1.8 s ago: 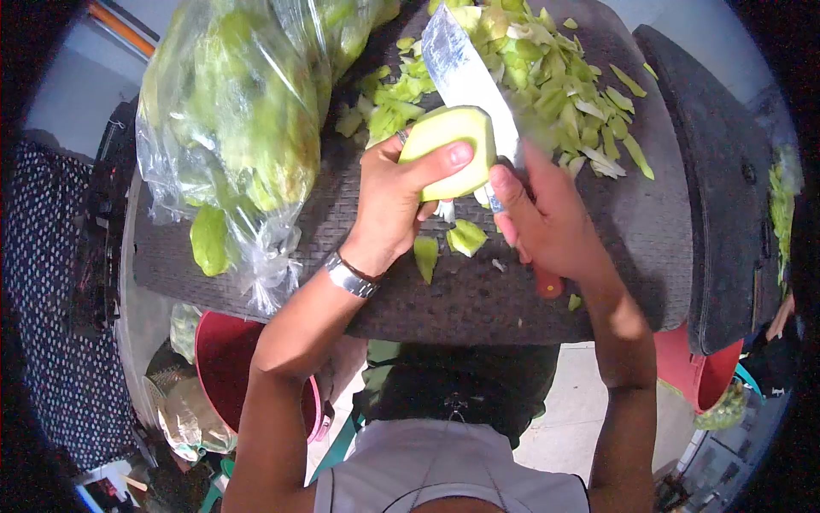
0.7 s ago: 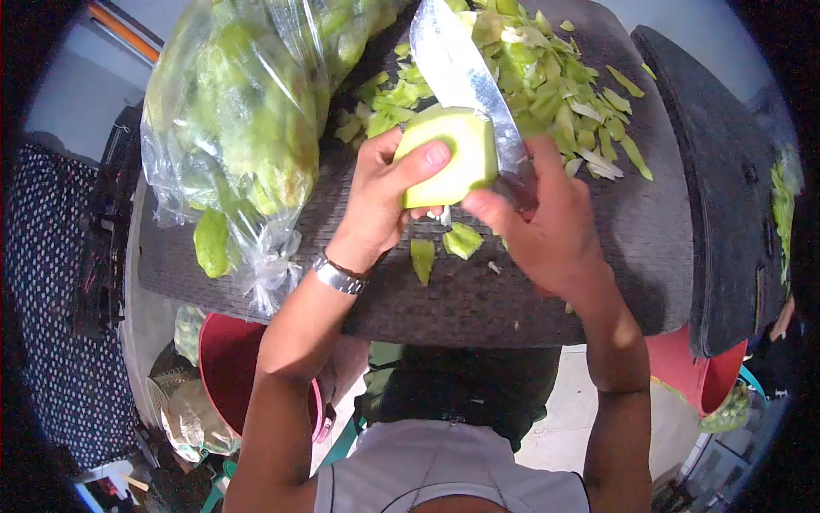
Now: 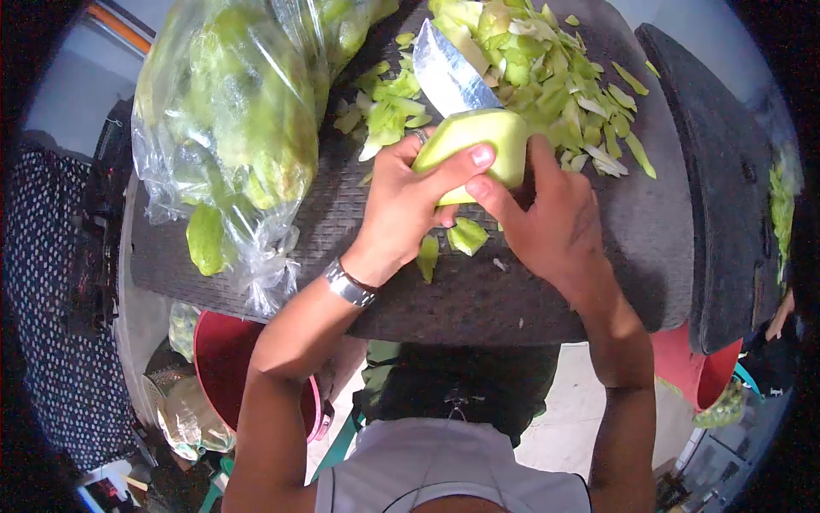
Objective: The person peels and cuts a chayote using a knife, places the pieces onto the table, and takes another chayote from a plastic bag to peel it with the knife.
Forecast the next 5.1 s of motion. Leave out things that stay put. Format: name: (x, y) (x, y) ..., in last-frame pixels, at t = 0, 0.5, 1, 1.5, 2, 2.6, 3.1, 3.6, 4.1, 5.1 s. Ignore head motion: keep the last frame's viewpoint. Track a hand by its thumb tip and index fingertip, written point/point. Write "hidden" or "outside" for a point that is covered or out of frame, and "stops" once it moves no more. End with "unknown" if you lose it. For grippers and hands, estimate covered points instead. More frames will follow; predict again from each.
large knife with red handle: (474, 97) (479, 87) (483, 75) (476, 78) (534, 216) (488, 210) (489, 212) (489, 215) (500, 156) (489, 191)
peeled chayote, later halved: (474, 154) (475, 142) (475, 134) (473, 138) (479, 149) (473, 170) (471, 168) (472, 173) (476, 126) (489, 207)
left hand: (487, 148)/(481, 147) (480, 140)/(474, 143) (463, 131)/(469, 139) (464, 133)/(463, 145) (494, 211)/(466, 92) (474, 217)/(487, 145) (474, 199)/(479, 127) (471, 212)/(485, 128) (472, 157)/(452, 154) (501, 239)/(491, 137)
right hand: (470, 189)/(521, 163) (473, 198)/(523, 161) (492, 166)/(515, 172) (475, 189)/(506, 161) (543, 156)/(506, 232) (556, 128)/(463, 211) (546, 134)/(482, 242) (556, 143)/(464, 247) (507, 197)/(532, 180) (516, 233)/(533, 203)

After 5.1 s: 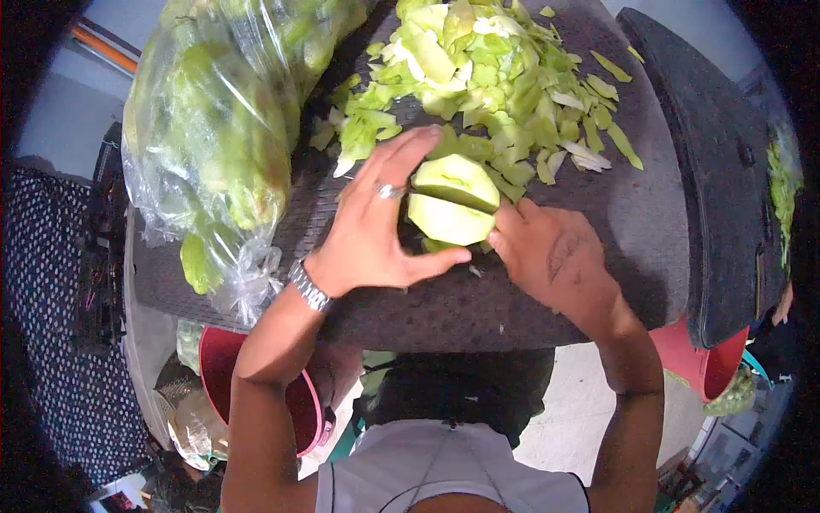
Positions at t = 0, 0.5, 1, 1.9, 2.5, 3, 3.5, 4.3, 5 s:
large knife with red handle: (459, 199) (462, 214) (463, 205) (552, 77) (429, 152) (419, 170) (420, 150) (512, 123) (487, 145)
peeled chayote, later halved: (450, 218) (446, 234) (407, 248) (409, 104) (432, 159) (450, 166) (450, 201) (435, 164) (381, 137)
peeled chayote half: (457, 178) (462, 202) (468, 187) stops
left hand: (467, 248)/(444, 148) (482, 238)/(437, 194) (418, 257)/(387, 210) (402, 115)/(421, 103) (447, 179)/(438, 126) (467, 193)/(448, 142) (479, 218)/(471, 183) (442, 180)/(434, 139) (334, 119)/(385, 100)
right hand: (488, 240)/(505, 207) (502, 267)/(504, 237) (494, 240)/(515, 231) (517, 110)/(526, 89) (446, 206)/(482, 111) (438, 219)/(472, 125) (461, 197)/(493, 131) (489, 137)/(490, 140) (476, 161)/(471, 140)

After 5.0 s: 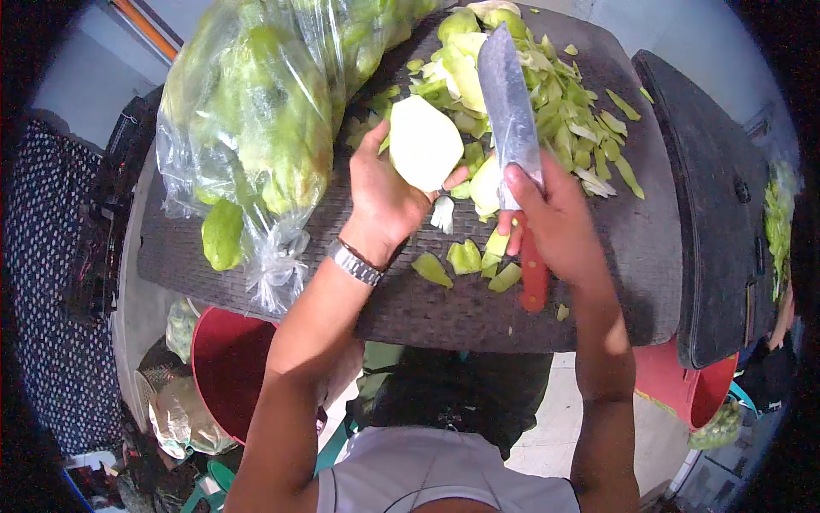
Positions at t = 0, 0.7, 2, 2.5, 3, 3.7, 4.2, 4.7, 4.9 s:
large knife with red handle: (518, 160) (502, 280) (496, 281) (496, 277) (502, 277) (505, 274) (505, 271) stops
peeled chayote, later halved: (424, 142) (439, 162) (458, 182) (460, 185) (463, 184) (470, 185) stops
left hand: (384, 120)/(431, 110) (407, 113)/(459, 103) (447, 135)/(491, 135) (448, 135)/(492, 137) (448, 135)/(490, 136) (449, 135)/(494, 135) (444, 139)/(486, 135) (442, 139)/(483, 140) (452, 139)/(493, 154)
right hand: (508, 172)/(503, 156) (503, 321)/(520, 246) (502, 315)/(511, 247) (501, 314)/(511, 245) (507, 317)/(516, 248) (508, 311)/(520, 241) (508, 307)/(516, 238) (499, 305)/(509, 235) (500, 306)/(509, 235)

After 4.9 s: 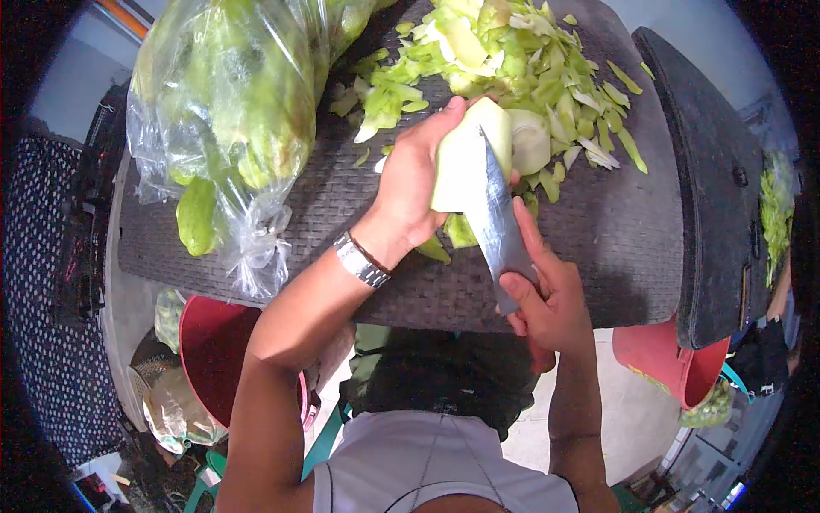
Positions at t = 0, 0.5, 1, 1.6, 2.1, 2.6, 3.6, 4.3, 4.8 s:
large knife with red handle: (504, 244) (549, 243) (470, 243) (467, 229) (463, 219) (457, 211) (495, 234) (511, 247) (497, 237)
peeled chayote, later halved: (470, 155) (429, 122) (420, 132) (430, 139) (430, 138) (431, 132) (419, 130) (437, 128) (454, 141)
left hand: (451, 99)/(496, 117) (389, 73)/(446, 83) (357, 83)/(420, 87) (364, 89)/(433, 95) (357, 90)/(434, 95) (367, 87)/(430, 92) (366, 76)/(431, 88) (416, 76)/(459, 75) (430, 79)/(486, 85)
right hand: (505, 283)/(513, 206) (550, 287)/(556, 217) (506, 316)/(473, 256) (509, 301)/(476, 238) (502, 297)/(476, 228) (497, 290)/(468, 225) (512, 267)/(518, 208) (521, 286)/(530, 215) (508, 275)/(517, 205)

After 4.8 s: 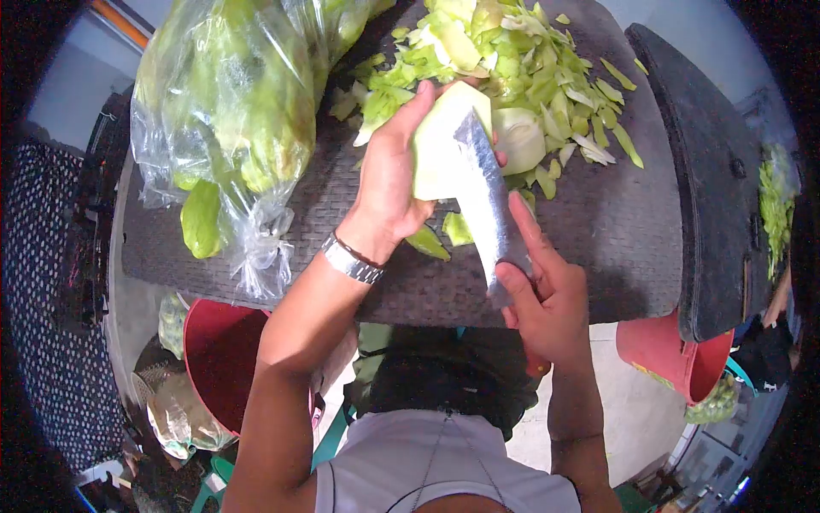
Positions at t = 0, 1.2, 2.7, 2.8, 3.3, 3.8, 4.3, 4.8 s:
large knife with red handle: (495, 233) (480, 248) (516, 119) (554, 105) (531, 136) (531, 69) (559, 77) (552, 86)
peeled chayote, later halved: (450, 141) (439, 136) (455, 140) (455, 138) (447, 138) (457, 140) (125, 286) hidden
left hand: (424, 82)/(479, 85) (401, 92)/(443, 87) (414, 92)/(470, 101) (421, 93)/(473, 107) (411, 88)/(466, 99) (447, 124)/(479, 108) (125, 284)/(117, 260) (281, 335)/(275, 331)
right hand: (506, 271)/(513, 201) (479, 274)/(499, 215) (482, 141)/(547, 78) (500, 119)/(550, 87) (521, 155)/(522, 143) (530, 96)/(558, 92) (555, 107)/(574, 114) (544, 110)/(565, 118)

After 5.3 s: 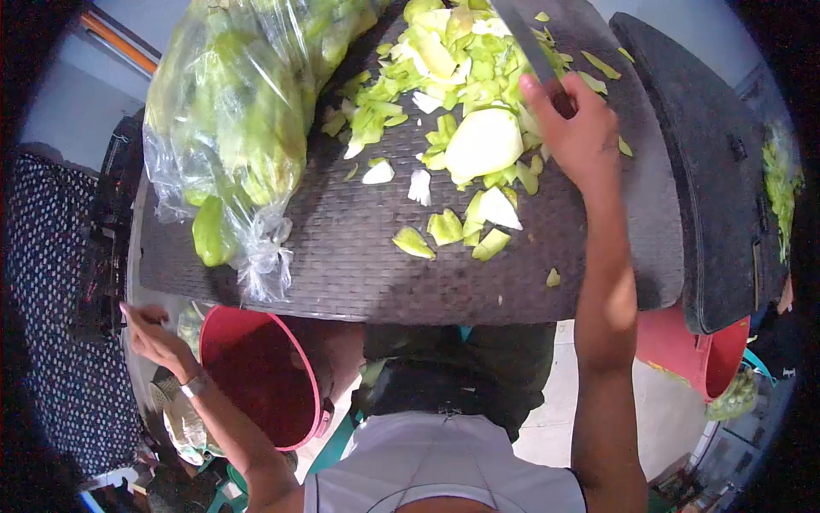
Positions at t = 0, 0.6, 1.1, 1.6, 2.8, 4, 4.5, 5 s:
large knife with red handle: (541, 64) (545, 69) (498, 83) (449, 119) (550, 122) (509, 204) (495, 226) (490, 228)
peeled chayote half: (484, 145) (513, 133) (462, 124) (467, 130) (446, 128) (405, 111) (421, 120) (426, 124)
left hand: (126, 308)/(154, 312) (514, 162)/(489, 126) (492, 137)/(488, 114) (474, 145)/(474, 121) (448, 122)/(444, 110) (365, 72)/(419, 61) (391, 77)/(443, 68) (404, 78)/(453, 72)
right hand: (522, 84)/(551, 106) (519, 84)/(555, 106) (481, 117)/(520, 100) (449, 156)/(481, 92) (548, 89)/(541, 92) (505, 218)/(513, 147) (493, 244)/(499, 176) (493, 250)/(498, 177)

